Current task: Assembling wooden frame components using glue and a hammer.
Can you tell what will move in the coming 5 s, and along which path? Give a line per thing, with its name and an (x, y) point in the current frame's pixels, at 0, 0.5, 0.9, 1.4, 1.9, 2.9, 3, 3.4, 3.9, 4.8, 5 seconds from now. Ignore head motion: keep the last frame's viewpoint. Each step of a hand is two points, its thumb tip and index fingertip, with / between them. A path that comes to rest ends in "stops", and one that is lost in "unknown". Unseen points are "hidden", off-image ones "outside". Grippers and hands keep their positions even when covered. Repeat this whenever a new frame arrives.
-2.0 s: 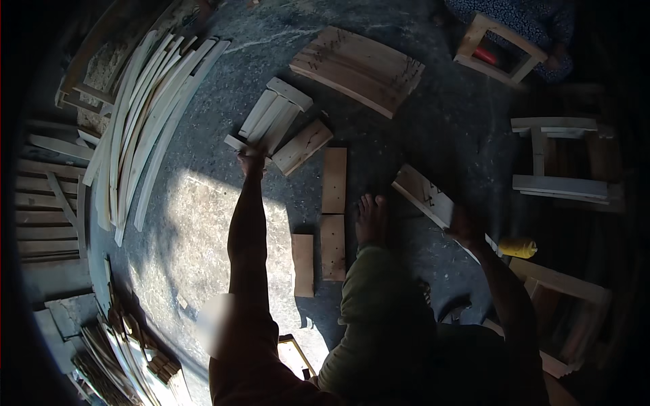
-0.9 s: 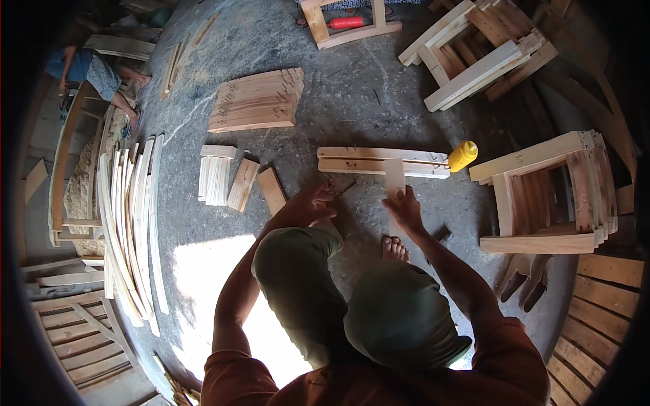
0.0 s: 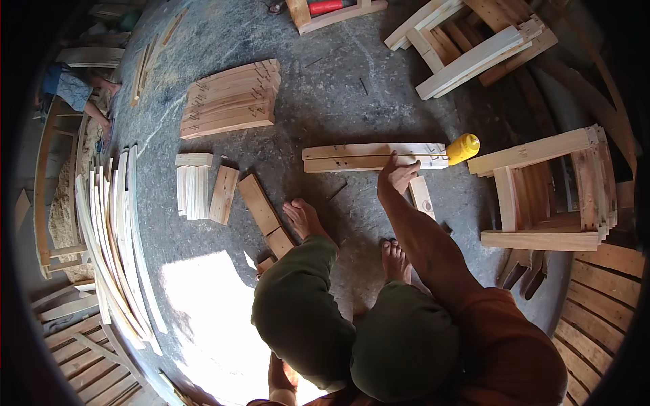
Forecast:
yellow glue bottle: (462, 149) (462, 149) (462, 149) (460, 146) (453, 124) (460, 162) (453, 180) (449, 163) (444, 123) (338, 181) (332, 187)
wide short wooden board: (265, 267) (265, 264) (244, 253) (190, 219) (355, 185) (344, 203) (346, 202) (351, 204) (344, 200) (350, 201) (350, 203)
left hand: (250, 262)/(233, 251) (234, 268)/(221, 257) (224, 273)/(214, 261) (203, 216)/(194, 190) (342, 190)/(337, 171) (348, 210)/(334, 192) (348, 209)/(333, 189) (348, 207)/(336, 190) (343, 203)/(333, 183) (350, 206)/(337, 185) (351, 208)/(338, 187)
right hand: (395, 149)/(419, 159) (405, 149)/(416, 166) (423, 163)/(424, 172) (468, 143)/(453, 148) (456, 143)/(466, 138) (456, 177)/(459, 152) (450, 197)/(457, 163) (462, 184)/(480, 139) (486, 138)/(487, 106) (339, 162)/(357, 123) (333, 172)/(348, 130)

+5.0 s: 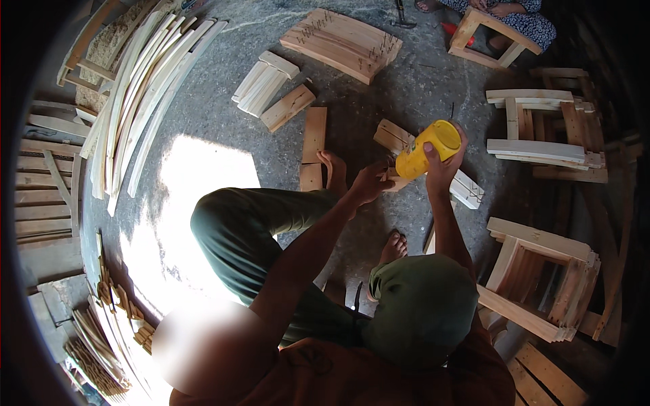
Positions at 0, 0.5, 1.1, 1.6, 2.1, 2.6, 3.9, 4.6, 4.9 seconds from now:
yellow glue bottle: (428, 149) (429, 144) (426, 143) (450, 150) (441, 165) (457, 114) stops
wide short wooden board: (397, 181) (404, 179) (402, 178) (402, 178) (399, 180) (389, 184) (375, 179) (370, 159) (378, 166)
long wooden rail with nails: (459, 193) (459, 193) (459, 193) (459, 193) (459, 193) (459, 193) (445, 168) (458, 184) (502, 191)
left hand: (392, 186)/(392, 164) (395, 185)/(395, 163) (395, 183)/(394, 164) (394, 185)/(394, 164) (391, 187)/(391, 166) (390, 192)/(387, 170) (371, 182)/(370, 163) (364, 156)/(366, 137) (381, 146)/(384, 132)
right hand: (426, 142)/(449, 125) (439, 131)/(454, 120) (440, 128)/(450, 120) (474, 134)/(472, 132) (459, 154)/(447, 148) (460, 116)/(457, 108) (422, 176)/(438, 166) (448, 180)/(454, 185) (489, 191)/(514, 182)

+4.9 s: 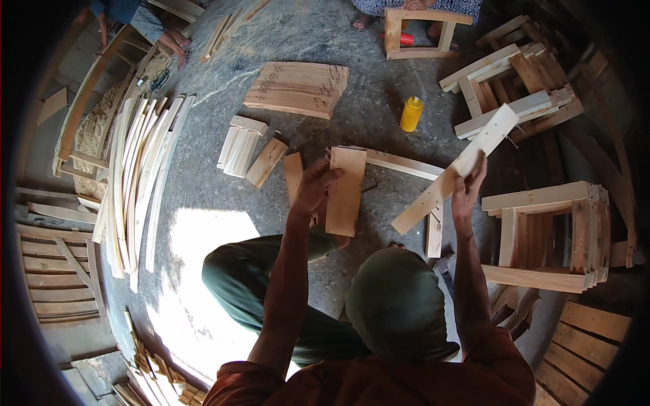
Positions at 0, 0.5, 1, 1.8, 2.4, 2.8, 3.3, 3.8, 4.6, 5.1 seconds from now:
wide short wooden board: (345, 191) (373, 185) (371, 187) (375, 196) (373, 196) (370, 194) (369, 193) (344, 182) (374, 195) (373, 195)
long wooden rail with nails: (456, 171) (456, 173) (441, 166) (434, 181) (430, 182) (430, 180) (428, 179) (445, 168) (432, 183) (430, 185)
left hand: (341, 173)/(342, 160) (366, 153)/(370, 141) (369, 161)/(371, 142) (379, 193)/(382, 171) (375, 183)/(375, 165) (369, 182)/(368, 160) (364, 178)/(363, 160) (320, 156)/(331, 142) (370, 179)/(368, 158) (368, 180)/(368, 159)
right hand: (459, 175)/(481, 156) (462, 173)/(459, 150) (439, 192)/(449, 149) (433, 197)/(437, 164) (428, 195)/(427, 165) (429, 194)/(427, 164) (427, 193)/(427, 163) (439, 177)/(449, 148) (428, 198)/(426, 167) (426, 199)/(423, 169)

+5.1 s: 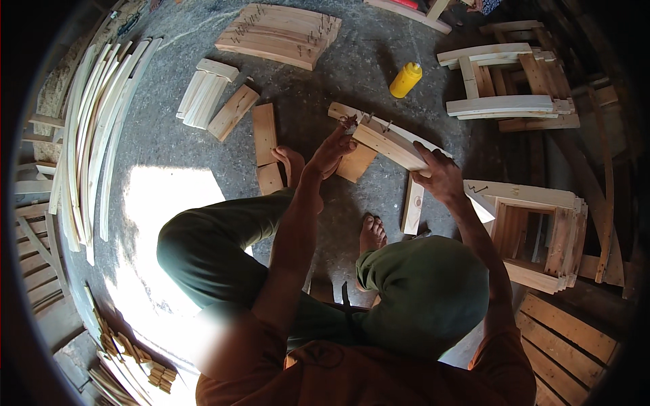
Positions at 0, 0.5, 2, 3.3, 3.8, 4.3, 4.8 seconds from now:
right hand: (415, 175)/(418, 143) (416, 177)/(418, 144) (418, 176)/(417, 142) (416, 179)/(416, 147) (418, 178)/(424, 149) (411, 223)/(424, 216) (419, 224)/(433, 226)

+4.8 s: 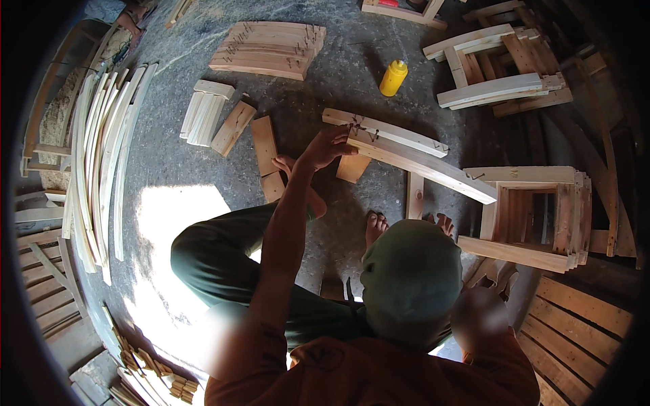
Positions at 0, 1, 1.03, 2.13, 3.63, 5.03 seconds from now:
black claw hammer: hidden (445, 207) (446, 202) (413, 127) (386, 133) (378, 128)
right hand: (425, 217)/(439, 218) (440, 232)/(448, 221) (441, 228)/(449, 218) (412, 148)/(417, 135) (374, 154)/(396, 143) (378, 156)/(385, 131)

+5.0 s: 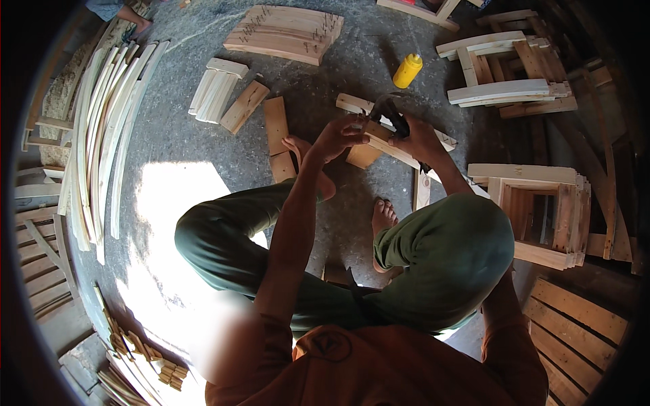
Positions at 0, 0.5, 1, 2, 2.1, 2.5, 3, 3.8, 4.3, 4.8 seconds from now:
black claw hammer: (391, 115) (389, 114) (382, 115) (380, 115) (381, 115) (380, 115) (411, 109) (415, 108) (391, 122) (411, 116)
right hand: (389, 141)/(398, 118) (386, 136)/(396, 115) (377, 137)/(393, 119) (377, 136)/(392, 117) (377, 136)/(392, 117) (376, 137)/(393, 120) (407, 131)/(416, 121) (407, 133)/(417, 127) (406, 141)/(415, 137) (407, 133)/(422, 129)

